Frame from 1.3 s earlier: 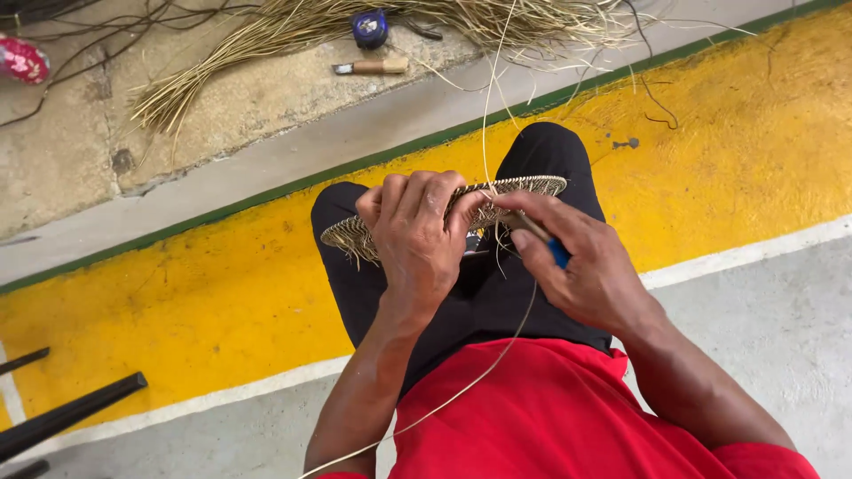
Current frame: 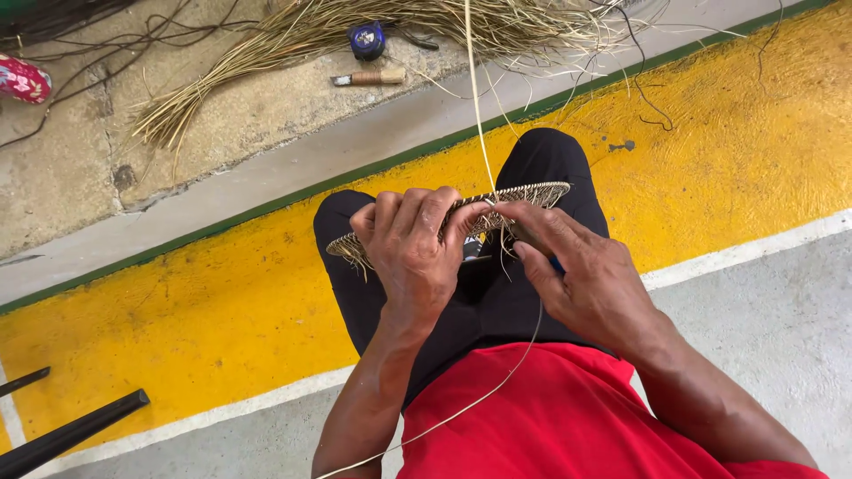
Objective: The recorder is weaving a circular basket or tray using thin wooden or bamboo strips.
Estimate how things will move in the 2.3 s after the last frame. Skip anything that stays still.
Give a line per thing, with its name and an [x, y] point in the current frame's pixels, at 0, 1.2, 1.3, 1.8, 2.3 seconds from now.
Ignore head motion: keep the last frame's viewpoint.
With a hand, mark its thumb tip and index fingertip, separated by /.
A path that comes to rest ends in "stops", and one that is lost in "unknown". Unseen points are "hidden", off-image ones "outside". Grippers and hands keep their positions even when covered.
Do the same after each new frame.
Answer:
blue-handled weaving tool: [535, 245] [522, 237] [522, 237] [529, 239] [518, 235]
right hand: [519, 251]/[505, 201] [512, 251]/[495, 199] [513, 253]/[500, 203] [509, 246]/[497, 195] [500, 244]/[485, 194]

